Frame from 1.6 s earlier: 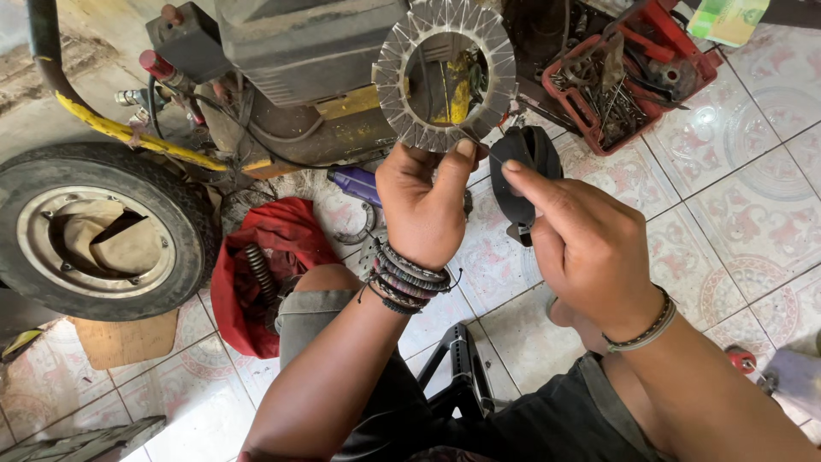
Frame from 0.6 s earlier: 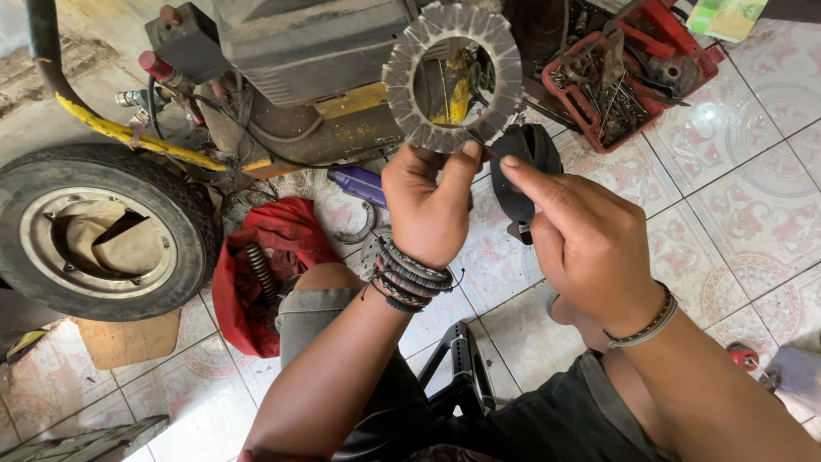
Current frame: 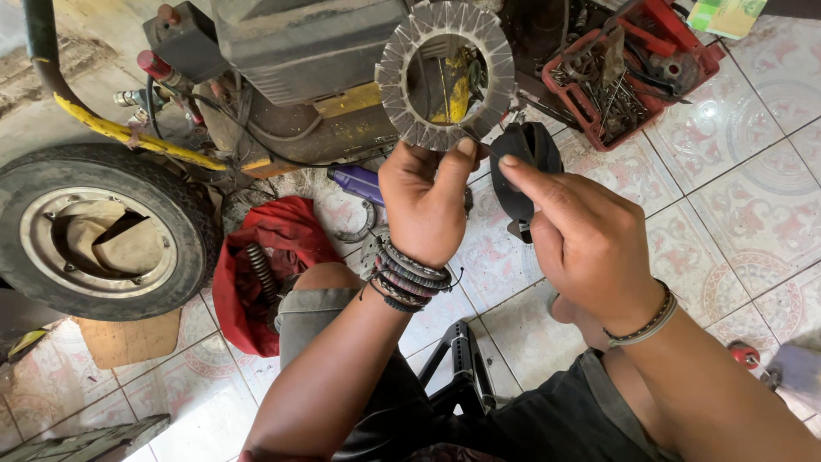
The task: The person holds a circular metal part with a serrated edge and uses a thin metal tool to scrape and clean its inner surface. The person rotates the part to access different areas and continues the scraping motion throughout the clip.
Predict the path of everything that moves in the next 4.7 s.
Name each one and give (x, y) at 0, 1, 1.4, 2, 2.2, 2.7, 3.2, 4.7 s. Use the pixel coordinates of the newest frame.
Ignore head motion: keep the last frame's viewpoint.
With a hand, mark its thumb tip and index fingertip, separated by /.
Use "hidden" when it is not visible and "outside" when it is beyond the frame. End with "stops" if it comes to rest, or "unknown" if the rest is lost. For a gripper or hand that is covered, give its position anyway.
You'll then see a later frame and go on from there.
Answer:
serrated clutch plate ring: (446, 76) (457, 80) (473, 87) (450, 79) (479, 94) (480, 92) (473, 88) (450, 81)
left hand: (465, 140)/(467, 145) (478, 148)/(478, 142) (485, 154)/(487, 156) (470, 146)/(471, 149) (491, 162)/(484, 178) (494, 160)/(492, 164) (488, 156)/(485, 167) (470, 148)/(472, 160)

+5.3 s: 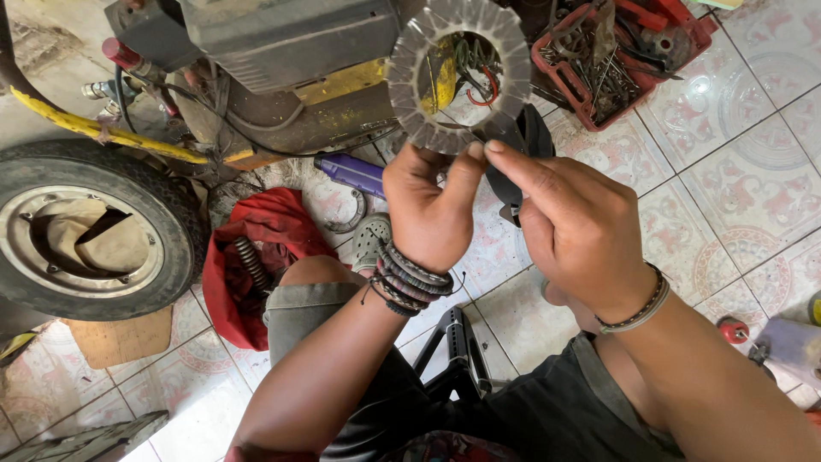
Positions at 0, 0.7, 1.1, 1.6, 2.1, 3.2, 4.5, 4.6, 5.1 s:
serrated clutch plate ring: (459, 74) (433, 63) (451, 69) (442, 69) (432, 63) (445, 69) (453, 71) (431, 64) (428, 63)
left hand: (476, 147)/(476, 148) (456, 133)/(459, 132) (469, 141)/(468, 145) (464, 139)/(463, 143) (453, 135)/(453, 137) (466, 141)/(465, 147) (472, 141)/(472, 141) (456, 134)/(460, 146) (452, 134)/(456, 142)

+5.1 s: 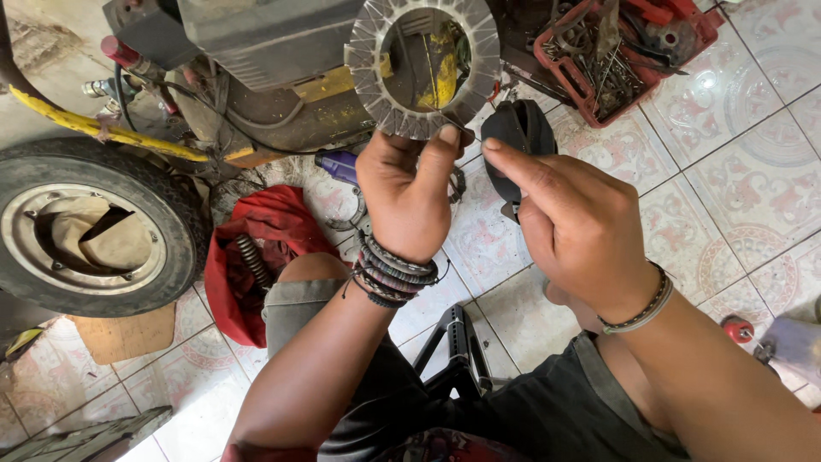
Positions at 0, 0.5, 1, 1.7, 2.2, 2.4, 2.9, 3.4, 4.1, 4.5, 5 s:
serrated clutch plate ring: (423, 58) (426, 57) (421, 58) (460, 76) (459, 73) (422, 58) (420, 56) (417, 58) (450, 72) (442, 70) (452, 74)
left hand: (448, 130)/(452, 138) (451, 129)/(452, 137) (447, 130)/(449, 133) (475, 147)/(476, 155) (473, 145)/(472, 152) (447, 128)/(446, 133) (446, 127)/(446, 125) (444, 128)/(443, 131) (467, 144)/(467, 147) (464, 138)/(463, 142) (470, 145)/(469, 151)

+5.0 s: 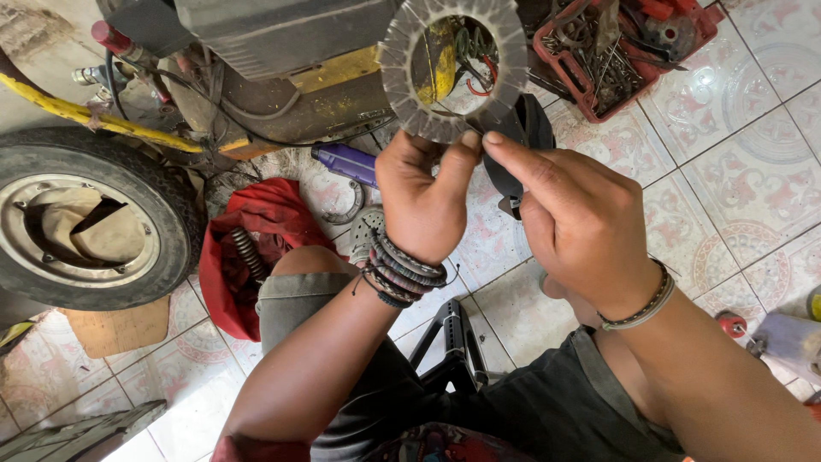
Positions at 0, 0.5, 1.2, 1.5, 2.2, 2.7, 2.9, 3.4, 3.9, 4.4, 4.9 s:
serrated clutch plate ring: (453, 62) (457, 66) (431, 50) (468, 70) (446, 58) (444, 57) (471, 69) (475, 70) (478, 71) (484, 73) (454, 55)
left hand: (471, 136)/(470, 141) (472, 139)/(471, 142) (454, 123)/(454, 123) (479, 140)/(476, 153) (466, 130)/(465, 135) (466, 129)/(464, 136) (487, 141)/(490, 137) (483, 144)/(484, 149) (486, 144)/(489, 143) (493, 146)/(497, 148) (474, 129)/(473, 137)

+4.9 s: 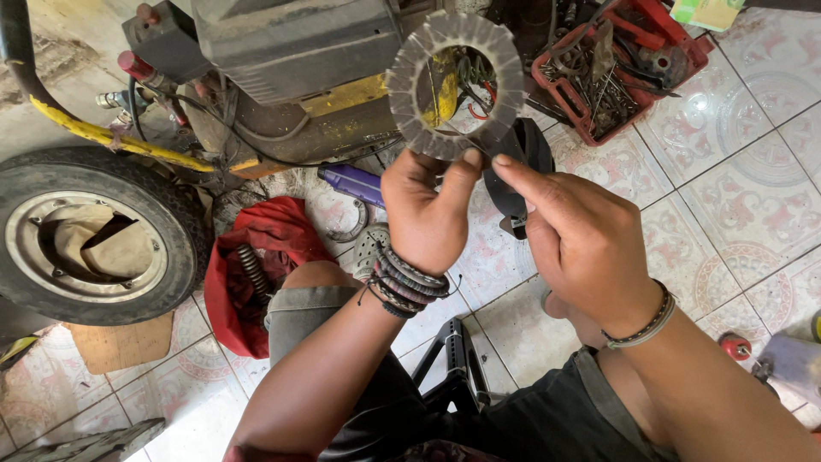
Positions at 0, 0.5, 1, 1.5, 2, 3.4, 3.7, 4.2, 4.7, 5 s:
serrated clutch plate ring: (455, 86) (462, 90) (459, 89) (455, 87) (448, 86) (430, 75) (449, 81) (431, 76) (452, 73) (477, 85)
thin metal blade tool: (476, 145) (478, 144) (478, 145) (477, 144) (475, 145) (474, 146) (477, 145) (472, 147) (514, 120) (510, 116)
left hand: (474, 153)/(474, 161) (476, 156)/(474, 163) (474, 155)/(472, 165) (473, 153)/(471, 169) (467, 150)/(466, 166) (453, 143)/(456, 145) (468, 149)/(470, 149) (452, 144)/(454, 148) (461, 137)/(472, 129) (475, 147)/(487, 136)
right hand: (548, 196)/(502, 162) (546, 195)/(501, 161) (548, 197)/(500, 163) (549, 196)/(502, 162) (547, 197)/(500, 163) (545, 198)/(500, 164) (549, 196)/(502, 164) (546, 198)/(498, 167) (577, 182)/(555, 147) (583, 183)/(541, 139)

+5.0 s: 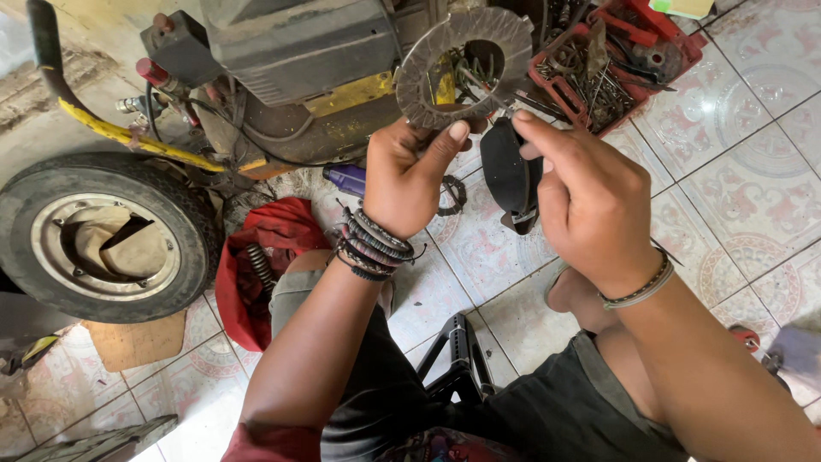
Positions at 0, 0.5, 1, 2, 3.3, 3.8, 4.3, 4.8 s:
serrated clutch plate ring: (463, 69) (527, 100) (527, 97) (486, 65) (521, 84) (513, 73) (503, 69) (511, 80)
thin metal blade tool: (494, 96) (605, 78) (596, 80) (540, 138) (517, 136) stops
left hand: (463, 126)/(475, 118) (512, 160)/(532, 169) (508, 140)/(520, 179) (457, 112)/(485, 143) (495, 130)/(508, 168) (492, 127)/(509, 161) (480, 120)/(500, 151) (491, 130)/(506, 163)
right hand: (564, 157)/(522, 116) (576, 126)/(619, 65) (570, 118)/(604, 57) (570, 203)/(555, 158) (557, 202)/(536, 159) (564, 203)/(541, 157) (557, 206)/(535, 165) (560, 209)/(537, 166)

